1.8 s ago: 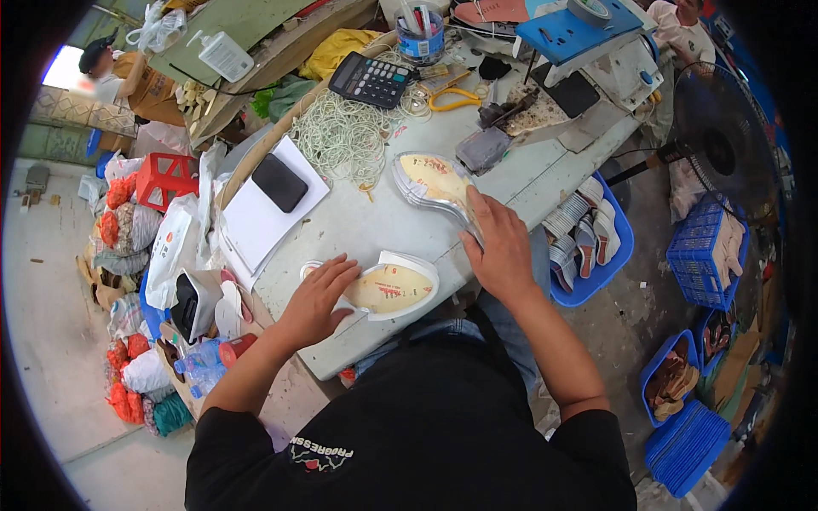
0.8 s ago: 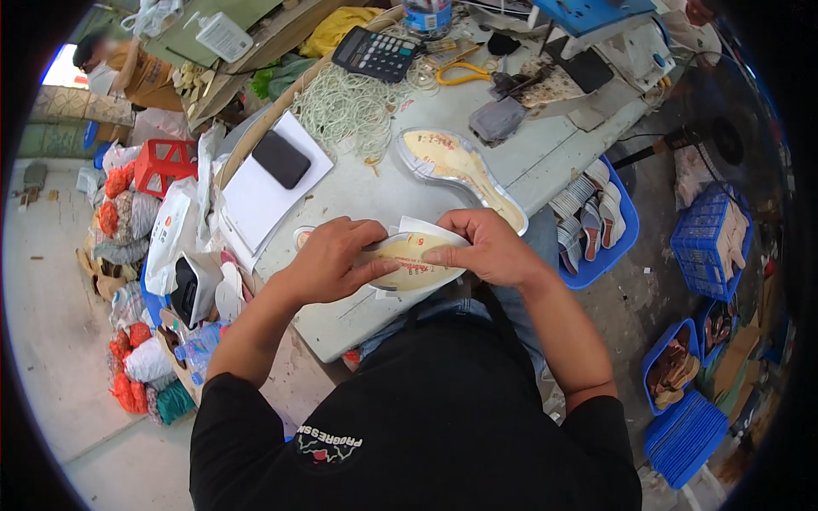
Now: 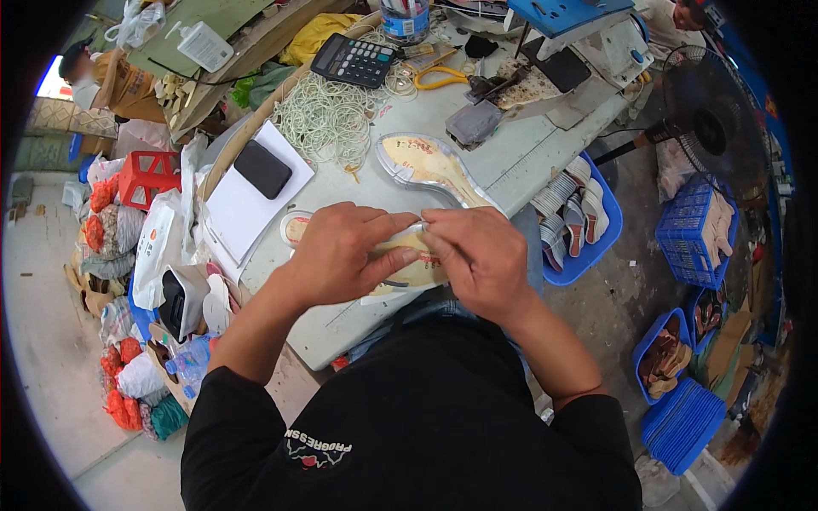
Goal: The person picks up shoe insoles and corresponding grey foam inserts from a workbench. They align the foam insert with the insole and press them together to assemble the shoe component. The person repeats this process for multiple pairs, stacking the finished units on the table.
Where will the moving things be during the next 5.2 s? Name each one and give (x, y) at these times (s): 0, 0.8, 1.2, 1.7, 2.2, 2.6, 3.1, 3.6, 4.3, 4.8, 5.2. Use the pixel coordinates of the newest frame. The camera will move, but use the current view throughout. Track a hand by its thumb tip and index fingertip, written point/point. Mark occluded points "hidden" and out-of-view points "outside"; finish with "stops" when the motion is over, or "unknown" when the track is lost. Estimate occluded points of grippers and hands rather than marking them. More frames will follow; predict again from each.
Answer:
cream insole with silver edging: (399, 255) (403, 218) (406, 210) (429, 184) (432, 224) (459, 139) (423, 116) (438, 162) (461, 133) (435, 167) (405, 204)
cream insole with silver edging: hidden (395, 263) (395, 263) (395, 263) (395, 263) (395, 263) (395, 263) (395, 263) (395, 263) (372, 269) (373, 271)
stack of silver-edged insoles: (432, 171) (432, 171) (432, 171) (432, 171) (432, 171) (432, 171) (432, 171) (432, 171) (432, 171) (432, 171) (415, 197)
left hand: (410, 257)/(412, 220) (402, 227)/(421, 213) (407, 223)/(424, 210) (434, 229)/(435, 214) (419, 231)/(427, 228) (433, 129)/(422, 129) (392, 106)/(392, 106) (413, 158)/(419, 155) (440, 117)/(444, 131) (356, 276)/(341, 263) (353, 300)/(359, 246)
right hand: (433, 237)/(436, 228) (443, 232)/(437, 245) (449, 227)/(455, 248) (450, 261)/(457, 244) (464, 213)/(449, 206) (499, 151)/(480, 153) (458, 115)/(483, 130) (463, 112)/(486, 130) (468, 163)/(456, 179) (457, 210)/(470, 170) (432, 234)/(438, 183)

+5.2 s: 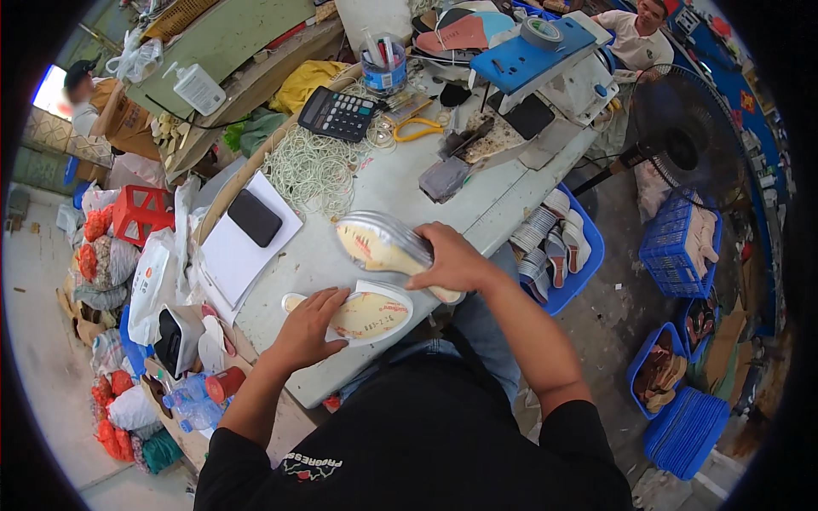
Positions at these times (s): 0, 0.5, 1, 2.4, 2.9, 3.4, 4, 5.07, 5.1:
cream insole with silver edging: (360, 314) (355, 314) (384, 312) (377, 269) (379, 258) (416, 267) (430, 181) (447, 211) (447, 210)
stack of silver-edged insoles: (395, 248) (398, 226) (442, 232) stops
left hand: (342, 341)/(347, 291) (324, 332)/(330, 299) (369, 318)/(379, 284) (382, 287)/(392, 271) (379, 268)/(391, 253) (396, 276)/(385, 271) (405, 167)/(402, 160) (423, 206)/(432, 200) (424, 201)/(433, 197)
right hand: (415, 279)/(419, 230) (415, 273)/(436, 215) (399, 277)/(397, 279) (418, 295)/(427, 309) (410, 315)/(422, 304) (444, 250)/(432, 247) (460, 184)/(453, 183) (455, 190)/(460, 216) (456, 198)/(457, 224)

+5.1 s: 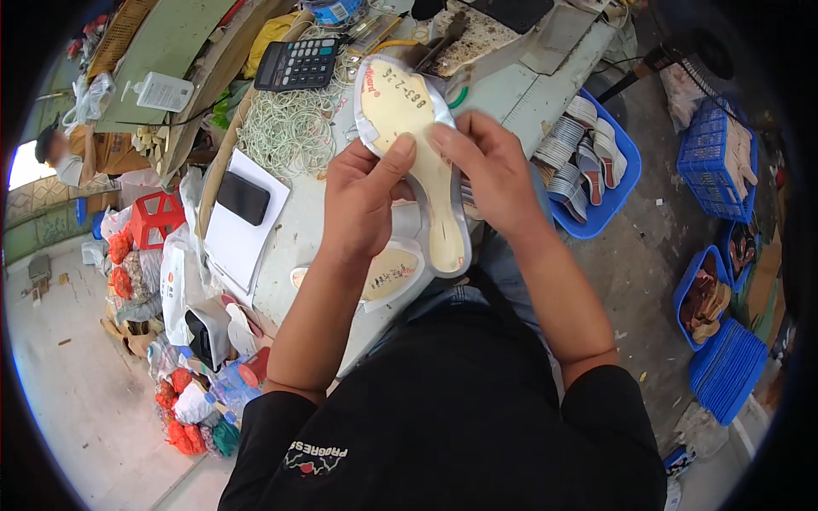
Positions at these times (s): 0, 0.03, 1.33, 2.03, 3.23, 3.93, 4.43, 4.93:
cream insole with silver edging: (419, 151) (419, 150) (389, 204) stops
cream insole with silver edging: (381, 273) (381, 273) (358, 280) (372, 298) (363, 224) (396, 227) (397, 116) (356, 124)
left hand: (399, 147)/(412, 136) (399, 140)/(413, 131) (340, 294)/(339, 274) (369, 300)/(371, 257) (389, 255)/(391, 241) (383, 215)/(367, 219) (374, 102)/(373, 90) (330, 112)/(336, 112)
right hand: (433, 119)/(450, 149) (437, 128)/(449, 159) (388, 280)/(386, 243) (392, 244)/(397, 244) (411, 271)/(429, 258) (443, 199)/(429, 192) (453, 110)/(443, 108) (401, 94)/(447, 120)

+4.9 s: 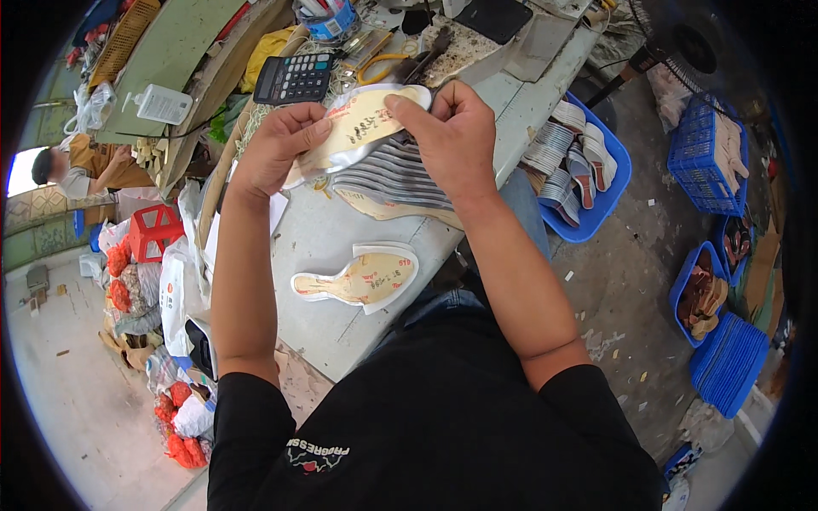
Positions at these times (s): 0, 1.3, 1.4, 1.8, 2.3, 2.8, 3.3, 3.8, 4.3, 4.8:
cream insole with silver edging: (351, 132) (362, 158) (359, 198) (341, 232) stops
cream insole with silver edging: (359, 280) (359, 280) (359, 280) (361, 282) (355, 302) (344, 294) (346, 258) (339, 222) (362, 228) (391, 155)
left hand: (326, 122)/(332, 123) (363, 124)/(376, 138) (365, 192)/(363, 196) (347, 306)/(340, 274) (360, 296)/(357, 268) (372, 276)/(366, 246) (370, 247)/(388, 230) (374, 251)/(381, 233) (371, 230)/(395, 213) (371, 153)/(358, 151)
right hand: (393, 104)/(436, 128) (411, 159)/(421, 189) (408, 208)/(438, 220) (411, 248)/(409, 218) (378, 256)/(376, 256) (392, 258)/(390, 243) (399, 224)/(391, 221) (412, 259)/(427, 253) (398, 243)/(395, 231) (453, 148)/(434, 156)

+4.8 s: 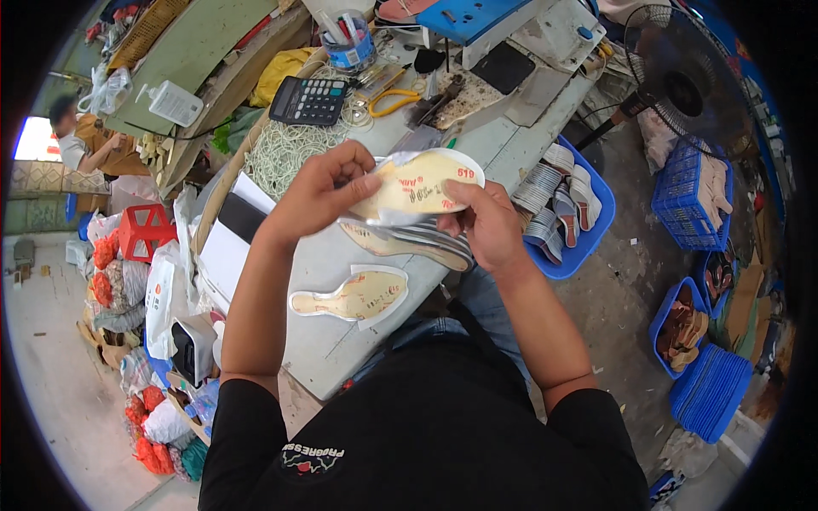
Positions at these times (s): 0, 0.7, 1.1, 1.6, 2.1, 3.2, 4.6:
cream insole with silver edging: (409, 187) (370, 158) (382, 194) (414, 182) (374, 235) (383, 274) (396, 251)
cream insole with silver edging: (354, 298) (354, 298) (354, 298) (354, 298) (354, 298) (354, 298) (382, 287)
left hand: (381, 182)/(368, 179) (342, 153)/(343, 158) (362, 191)/(368, 196) (401, 167)/(413, 169) (356, 239)/(364, 223) (372, 298)/(373, 269) (359, 301)/(353, 263)
right hand: (453, 184)/(436, 190) (402, 139)/(440, 160) (408, 136)/(443, 159) (436, 176)/(429, 206) (404, 262)/(410, 245) (413, 301)/(395, 274) (432, 241)/(420, 255)

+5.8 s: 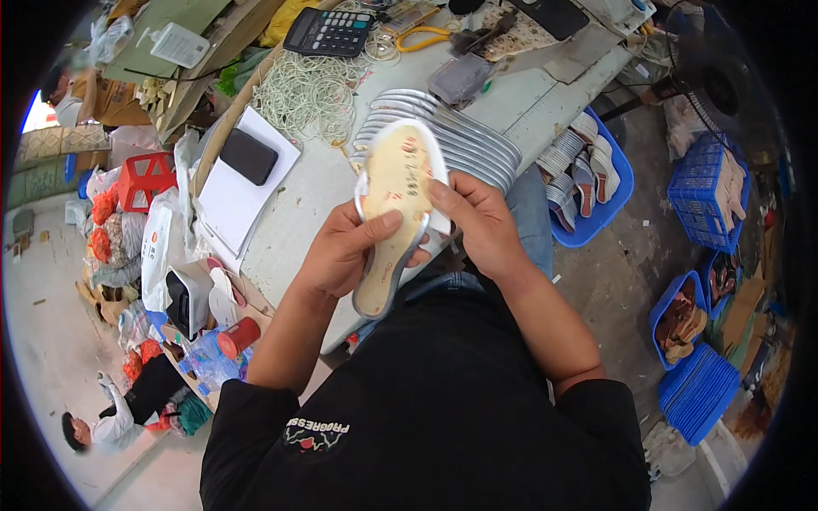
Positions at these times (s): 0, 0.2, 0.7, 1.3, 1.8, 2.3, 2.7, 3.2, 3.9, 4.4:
cream insole with silver edging: (395, 211) (397, 204) (403, 167) (440, 149) (414, 80) (401, 109) (451, 129) (425, 138) hidden hidden
stack of silver-edged insoles: (458, 147) (458, 147) (458, 147) (458, 147) (458, 147) (458, 147) (458, 147) (458, 147) (366, 226) (295, 263)
left hand: (392, 213)/(412, 206) (389, 205)/(410, 197) (403, 199)/(416, 195) (405, 140)/(386, 141) (389, 64)/(383, 67) (376, 102)/(387, 103) (444, 121)/(452, 118) (404, 135)/(418, 149) (397, 224)/(406, 210) (311, 256)/(290, 248)
right hand: (435, 191)/(423, 204) (439, 217)/(437, 233) (432, 252)/(442, 237) (488, 142)/(472, 148) (463, 73)/(477, 95) (450, 68)/(483, 101) (473, 106)/(483, 125) (443, 163)/(458, 189) (410, 237)/(418, 188) (346, 277)/(344, 238)

